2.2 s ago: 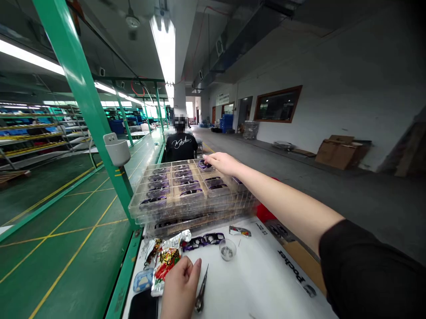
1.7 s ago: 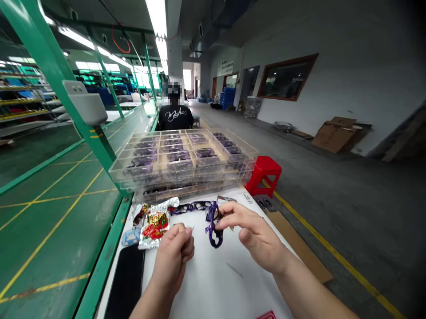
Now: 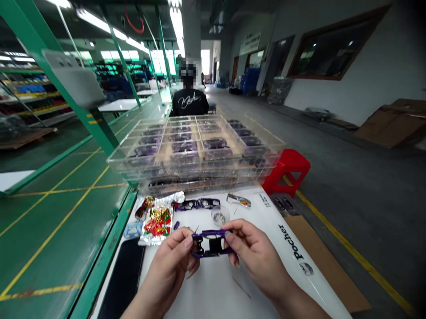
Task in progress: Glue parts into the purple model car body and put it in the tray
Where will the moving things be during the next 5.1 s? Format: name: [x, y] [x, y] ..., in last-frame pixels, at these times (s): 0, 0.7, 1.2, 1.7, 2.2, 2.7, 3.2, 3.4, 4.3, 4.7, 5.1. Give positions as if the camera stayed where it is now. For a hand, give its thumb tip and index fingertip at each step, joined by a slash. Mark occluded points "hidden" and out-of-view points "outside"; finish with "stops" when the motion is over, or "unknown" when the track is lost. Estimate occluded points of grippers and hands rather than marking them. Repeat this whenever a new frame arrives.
purple model car body: [212, 244] [212, 232] [203, 231] [202, 241] [208, 247] [209, 248] [212, 248] [212, 248] [210, 250] [218, 255] [221, 261]
left hand: [192, 234]/[192, 245] [198, 236]/[194, 266] [206, 242]/[210, 238] [203, 236]/[206, 236] [215, 250]/[216, 246] [215, 253]/[209, 243] [211, 257]/[208, 241] [209, 255]/[208, 242] [206, 249]/[208, 242] [213, 252]/[216, 245] [219, 259]/[221, 250]
right hand: [227, 232]/[221, 231] [229, 247]/[223, 241] [223, 250]/[210, 245] [221, 245]/[214, 234] [215, 248]/[215, 238] [215, 249]/[214, 237] [217, 250]/[218, 237] [218, 249]/[218, 238] [221, 243]/[215, 239] [223, 232]/[219, 229] [222, 232]/[223, 239]

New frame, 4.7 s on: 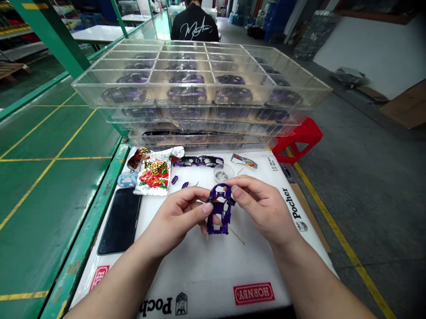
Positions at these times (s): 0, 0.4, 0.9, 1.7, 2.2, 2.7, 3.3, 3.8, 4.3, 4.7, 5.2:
purple model car body: [220, 209] [223, 215] [228, 222] [227, 218] [222, 222] [219, 218] [220, 218] [220, 220] [220, 215] stops
thin glue applicator stick: [240, 170] [240, 170] [240, 170] [240, 170] [240, 170] [240, 171] [239, 172] [229, 170] [227, 173] stops
left hand: [216, 207]/[218, 200] [221, 213]/[223, 205] [221, 219]/[221, 209] [223, 216]/[224, 206] [228, 223]/[223, 216] [227, 221]/[221, 215] [224, 217]/[221, 214] [226, 216]/[223, 216] [226, 214]/[220, 208] stops
right hand: [229, 187]/[223, 185] [228, 187]/[227, 195] [230, 191]/[227, 199] [231, 187]/[230, 194] [223, 191]/[222, 198] [245, 165]/[247, 166] [244, 169]/[241, 170] [236, 169]/[233, 170] [234, 171]/[232, 173] [232, 172]/[232, 175] [230, 172]/[230, 175]

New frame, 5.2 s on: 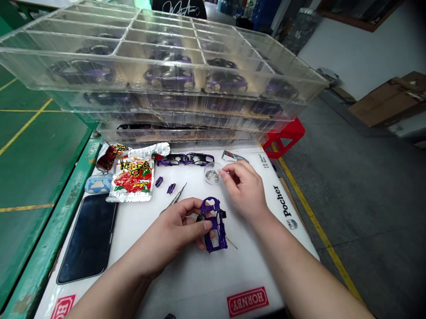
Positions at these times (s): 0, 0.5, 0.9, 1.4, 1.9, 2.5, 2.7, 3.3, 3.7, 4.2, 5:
purple model car body: [214, 224] [212, 222] [209, 215] [209, 213] [209, 212] [208, 212] [208, 212] [208, 212] [207, 212] [208, 213] [212, 218]
thin glue applicator stick: [217, 174] [222, 172] [223, 171] [226, 172] [219, 191] [217, 193] [217, 194] [217, 194] [217, 194] [226, 183] [216, 175]
left hand: [220, 225]/[214, 215] [219, 222]/[212, 213] [215, 212]/[210, 207] [216, 212]/[210, 206] [215, 215]/[208, 204] [216, 215]/[207, 205] [216, 214]/[207, 205] [216, 212]/[208, 204] [216, 213]/[207, 204] [215, 216]/[207, 205] [219, 225]/[212, 210]
right hand: [223, 172]/[222, 176] [229, 168]/[229, 171] [230, 166]/[231, 169] [234, 167]/[236, 169] [228, 183]/[231, 188] [224, 185]/[228, 191] [225, 185]/[227, 191] [224, 185]/[227, 191] [223, 185]/[227, 192] [236, 178]/[238, 182] [224, 173]/[223, 176]

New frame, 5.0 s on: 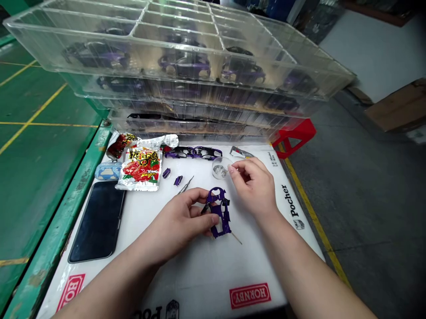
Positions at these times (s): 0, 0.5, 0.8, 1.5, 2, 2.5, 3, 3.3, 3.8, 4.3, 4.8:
thin glue applicator stick: [225, 169] [232, 168] [232, 167] [232, 182] [215, 198] [213, 200] [213, 200] [216, 197] [245, 164] [238, 168] [238, 168]
left hand: [227, 218]/[218, 204] [228, 217]/[219, 207] [227, 215]/[219, 207] [226, 213]/[219, 204] [225, 214]/[219, 204] [227, 216]/[219, 204] [227, 215]/[218, 204] [226, 214]/[218, 204] [224, 210]/[217, 201] stops
right hand: [232, 168]/[231, 171] [241, 162]/[241, 166] [240, 161]/[241, 165] [242, 174]/[243, 176] [225, 191]/[226, 196] [222, 192]/[224, 197] [223, 191]/[225, 197] [227, 189]/[229, 194] [253, 159]/[251, 163] [243, 164]/[241, 167] [242, 163]/[243, 161]

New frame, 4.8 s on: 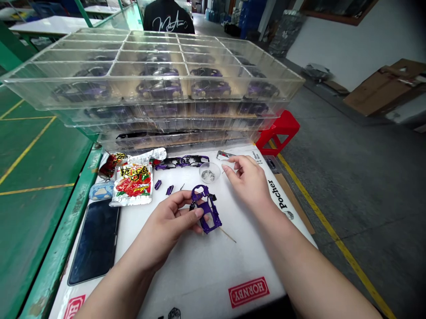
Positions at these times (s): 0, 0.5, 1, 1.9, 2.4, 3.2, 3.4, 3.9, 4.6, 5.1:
purple model car body: [206, 208] [205, 210] [208, 214] [176, 184] [182, 186] [209, 212] [209, 212] [208, 215] [209, 214] [212, 213]
wooden toothpick: [228, 235] [228, 235] [228, 235] hidden hidden [206, 201] [202, 205] [200, 204] [201, 203] [203, 200]
left hand: [208, 210]/[203, 201] [207, 210]/[205, 197] [211, 215]/[207, 201] [179, 187]/[173, 181] [187, 192]/[180, 184] [218, 220]/[208, 205] [217, 223]/[208, 206] [218, 218]/[210, 207] [218, 218]/[210, 208] [202, 199]/[207, 203]
right hand: [226, 166]/[228, 164] [208, 187]/[208, 194] [210, 189]/[213, 197] [234, 227]/[229, 234] [235, 228]/[231, 235] [216, 201]/[214, 198] [212, 201]/[208, 201] [209, 199]/[205, 200] [212, 195]/[207, 194] [213, 194]/[208, 193]

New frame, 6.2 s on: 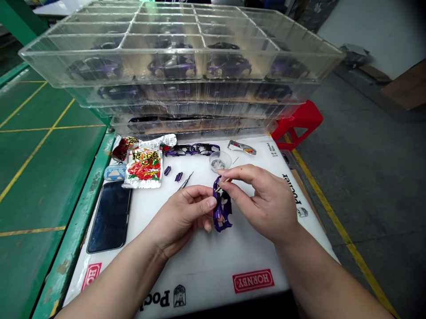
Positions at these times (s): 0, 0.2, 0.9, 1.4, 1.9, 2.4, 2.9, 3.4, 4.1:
purple model car body: [222, 205] [221, 205] [220, 204] [220, 201] [213, 190] [216, 189] [216, 191] [217, 195] [220, 198]
wooden toothpick: [220, 187] [219, 187] [219, 187] [218, 187] [219, 178] [227, 173] [230, 170] hidden hidden
left hand: [224, 200]/[220, 199] [226, 200]/[220, 198] [224, 198]/[220, 197] [228, 207]/[218, 193] [220, 193]/[211, 187] [216, 193]/[211, 182] [215, 195]/[211, 183] [220, 202]/[215, 180] [220, 204]/[216, 186]
right hand: [224, 181]/[221, 177] [224, 182]/[222, 177] [223, 183]/[222, 181] [223, 184]/[220, 184] [233, 180]/[229, 180] [237, 174]/[233, 170] [237, 173]/[233, 171] [237, 172]/[236, 171] [236, 173]/[237, 172]

